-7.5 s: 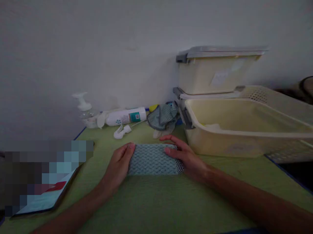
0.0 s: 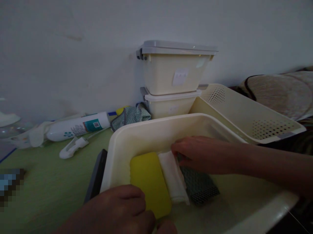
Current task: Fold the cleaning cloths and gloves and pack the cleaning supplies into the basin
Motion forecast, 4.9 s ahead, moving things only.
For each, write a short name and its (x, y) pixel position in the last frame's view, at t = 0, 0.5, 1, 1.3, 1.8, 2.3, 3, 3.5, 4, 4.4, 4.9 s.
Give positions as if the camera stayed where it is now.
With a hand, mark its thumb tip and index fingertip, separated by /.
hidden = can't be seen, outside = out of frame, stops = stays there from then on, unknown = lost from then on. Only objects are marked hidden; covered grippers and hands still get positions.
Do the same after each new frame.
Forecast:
folded green cloth with checkered edge: (198, 182) (200, 186) (199, 183) (198, 182) (197, 178) (196, 178) (198, 177) (194, 159) (192, 141) (191, 127) (191, 127)
cream plastic basin: (191, 182) (192, 181) (193, 182) (193, 182) (192, 182) (193, 182) (194, 181) (190, 151) (190, 129) (196, 128) (196, 128)
left hand: (154, 216)/(145, 230) (154, 215)/(150, 229) (162, 218)/(160, 226) (164, 222)/(164, 228) (163, 219)/(163, 226) unknown

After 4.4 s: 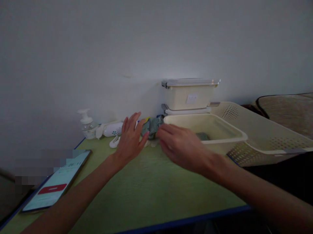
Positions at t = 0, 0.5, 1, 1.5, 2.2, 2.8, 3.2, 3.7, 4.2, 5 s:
crumpled green cloth with gray trim: (153, 126) (153, 126) (152, 130) (145, 140) (137, 135) (138, 139) (137, 140) (135, 142) stops
white bottle with teal label: (114, 129) (114, 129) (114, 129) (114, 129) (114, 129) (114, 129) (123, 127) (124, 127) (126, 127) (127, 127)
left hand: (147, 132)/(146, 121) (126, 140)/(122, 129) (127, 139)/(126, 127) (137, 151)/(146, 140) (129, 149)/(126, 148) (121, 132)/(120, 125) (114, 125)/(115, 122) (114, 127)/(115, 120) (111, 126)/(112, 121) (110, 126)/(112, 126)
right hand: (162, 140)/(158, 140) (143, 148)/(142, 138) (146, 146)/(145, 143) (129, 171)/(129, 172) (133, 158)/(132, 160) (138, 150)/(144, 140) (138, 150)/(140, 140) (134, 120)/(138, 116) (137, 121)/(139, 120) (140, 123)/(140, 119)

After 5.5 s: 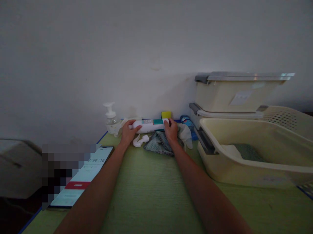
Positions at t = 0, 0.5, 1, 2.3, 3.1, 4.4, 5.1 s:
left hand: (140, 125)/(135, 121) (142, 125)/(139, 121) (142, 128)/(137, 120) (140, 127)/(138, 120) (140, 127)/(137, 118) (135, 120)/(137, 118) (134, 120)/(137, 118)
right hand: (165, 121)/(166, 119) (165, 122)/(169, 120) (166, 120)/(166, 120) (169, 119)/(167, 117) (167, 119)/(164, 122) (147, 135)/(146, 130) (147, 132)/(147, 128)

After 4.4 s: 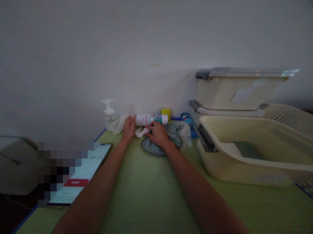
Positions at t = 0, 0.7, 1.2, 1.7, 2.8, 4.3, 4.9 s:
crumpled green cloth with gray trim: (156, 144) (155, 144) (154, 145) (161, 139) (165, 150) stops
white rubber glove: (184, 133) (184, 133) (184, 133) (184, 133) (186, 135) (176, 117) (176, 134)
left hand: (134, 118)/(136, 116) (133, 117)/(136, 116) (132, 118)/(136, 116) (131, 118)/(136, 118) (180, 145)/(182, 134) (154, 90)/(154, 93) (161, 137)/(166, 137)
right hand: (146, 133)/(145, 127) (146, 129)/(146, 126) (149, 126)/(147, 124) (148, 136)/(144, 133) (172, 168)/(168, 158) (171, 172)/(164, 165) (171, 173)/(165, 167)

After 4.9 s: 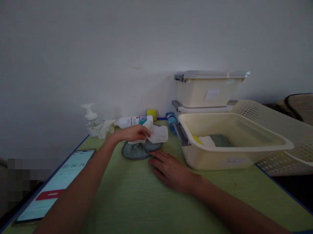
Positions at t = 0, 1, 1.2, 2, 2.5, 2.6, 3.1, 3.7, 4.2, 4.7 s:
white rubber glove: (155, 133) (156, 134) (156, 133) (148, 134) stops
clear bottle with blue label: (172, 122) (172, 122) (172, 122) (172, 120) (167, 122) (167, 122) (165, 120) (161, 115) (152, 102) (138, 127)
left hand: (145, 137)/(149, 136) (160, 144)/(162, 136) (158, 143)/(162, 136) (174, 139)/(178, 133) (168, 131)/(166, 127) (167, 131)/(163, 123) (164, 125)/(161, 122) (158, 122)/(159, 121) (158, 123)/(155, 116) (151, 157)/(147, 148)
right hand: (154, 169)/(149, 165) (153, 169)/(149, 165) (153, 169)/(149, 165) (153, 171)/(148, 164) (153, 171)/(148, 164) (153, 171)/(148, 165) (153, 170)/(148, 164) (154, 170)/(148, 165) (155, 170)/(149, 165) (159, 153)/(159, 152)

